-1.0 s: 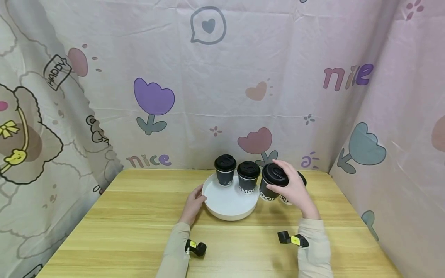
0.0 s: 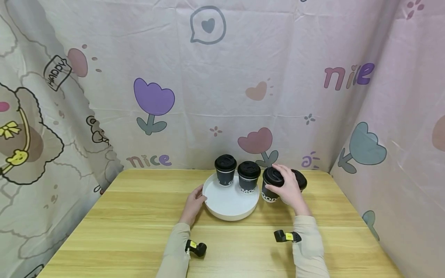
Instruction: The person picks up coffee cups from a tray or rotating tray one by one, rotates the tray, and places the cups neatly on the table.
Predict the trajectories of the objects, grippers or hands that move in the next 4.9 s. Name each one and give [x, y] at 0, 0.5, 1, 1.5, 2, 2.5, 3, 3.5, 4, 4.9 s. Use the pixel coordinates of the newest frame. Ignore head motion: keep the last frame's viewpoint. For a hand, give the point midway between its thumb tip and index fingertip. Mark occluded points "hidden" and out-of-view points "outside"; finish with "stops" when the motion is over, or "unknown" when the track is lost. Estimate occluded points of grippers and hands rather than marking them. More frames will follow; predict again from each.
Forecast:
black lidded coffee cup: [272, 185] [277, 185] [287, 184] [290, 182] [283, 185] [282, 187] [285, 187] stops
black lidded coffee cup: [299, 184] [303, 184] [315, 184] [318, 184] [314, 185] stops
right hand: [266, 177] [272, 176] [283, 176] [286, 175] [278, 177] [277, 179] [280, 179] [281, 179] [288, 176] [281, 163]

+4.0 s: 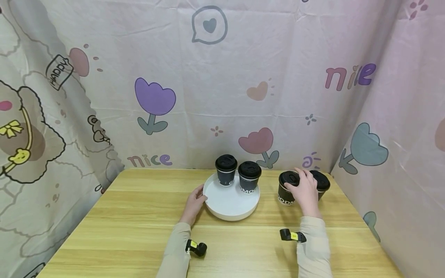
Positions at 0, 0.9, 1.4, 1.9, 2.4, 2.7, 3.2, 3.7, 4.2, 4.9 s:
left hand: [200, 192] [200, 193] [199, 193] [199, 193] [200, 193] [200, 193] [198, 190] [213, 185] [237, 208] [235, 218]
right hand: [289, 176] [282, 163] [264, 177] [258, 186] [255, 188] stops

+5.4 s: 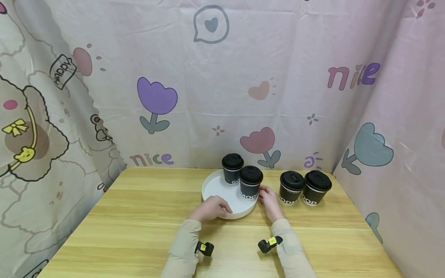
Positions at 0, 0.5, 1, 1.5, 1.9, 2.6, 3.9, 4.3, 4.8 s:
black lidded coffee cup: [250, 182] [251, 183] [251, 183] [251, 186] [248, 189] [247, 190] [243, 192] stops
black lidded coffee cup: [232, 168] [233, 169] [233, 169] [235, 169] [241, 169] [242, 169] stops
left hand: [224, 218] [232, 209] [240, 213] [234, 217] [223, 217] [235, 215] [223, 204] [207, 184] [195, 185]

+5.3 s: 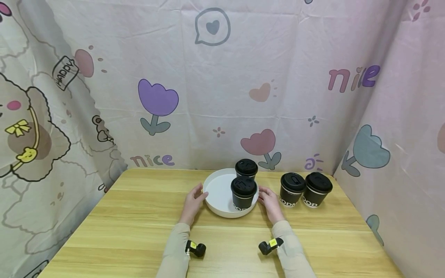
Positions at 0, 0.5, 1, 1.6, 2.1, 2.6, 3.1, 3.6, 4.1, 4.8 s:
black lidded coffee cup: [243, 193] [243, 193] [243, 193] [243, 194] [242, 193] [243, 193] [250, 188] [273, 183] [305, 186] [335, 201]
right hand: [255, 192] [258, 186] [255, 174] [236, 181] [232, 186] [234, 186] [242, 180] [267, 173] [301, 174] [335, 187]

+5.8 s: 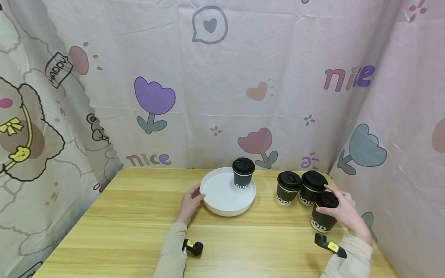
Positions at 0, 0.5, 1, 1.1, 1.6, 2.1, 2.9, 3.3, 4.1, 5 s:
left hand: [197, 190] [197, 191] [197, 190] [197, 191] [197, 190] [197, 190] [197, 191] [197, 191] [198, 181] [231, 201]
right hand: [320, 198] [319, 198] [321, 196] [323, 192] [321, 172] [292, 163] [257, 179] [253, 187] stops

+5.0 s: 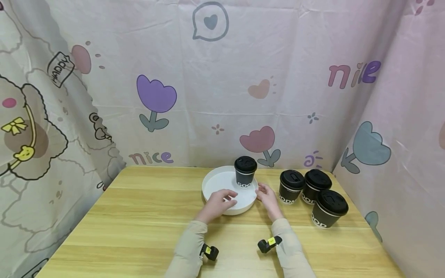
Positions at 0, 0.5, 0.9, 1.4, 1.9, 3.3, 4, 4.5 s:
black lidded coffee cup: [245, 171] [245, 171] [247, 174] [248, 177] [248, 176] [248, 183] stops
left hand: [233, 200] [235, 211] [227, 213] [224, 212] [237, 207] [222, 212] [235, 208] [236, 212]

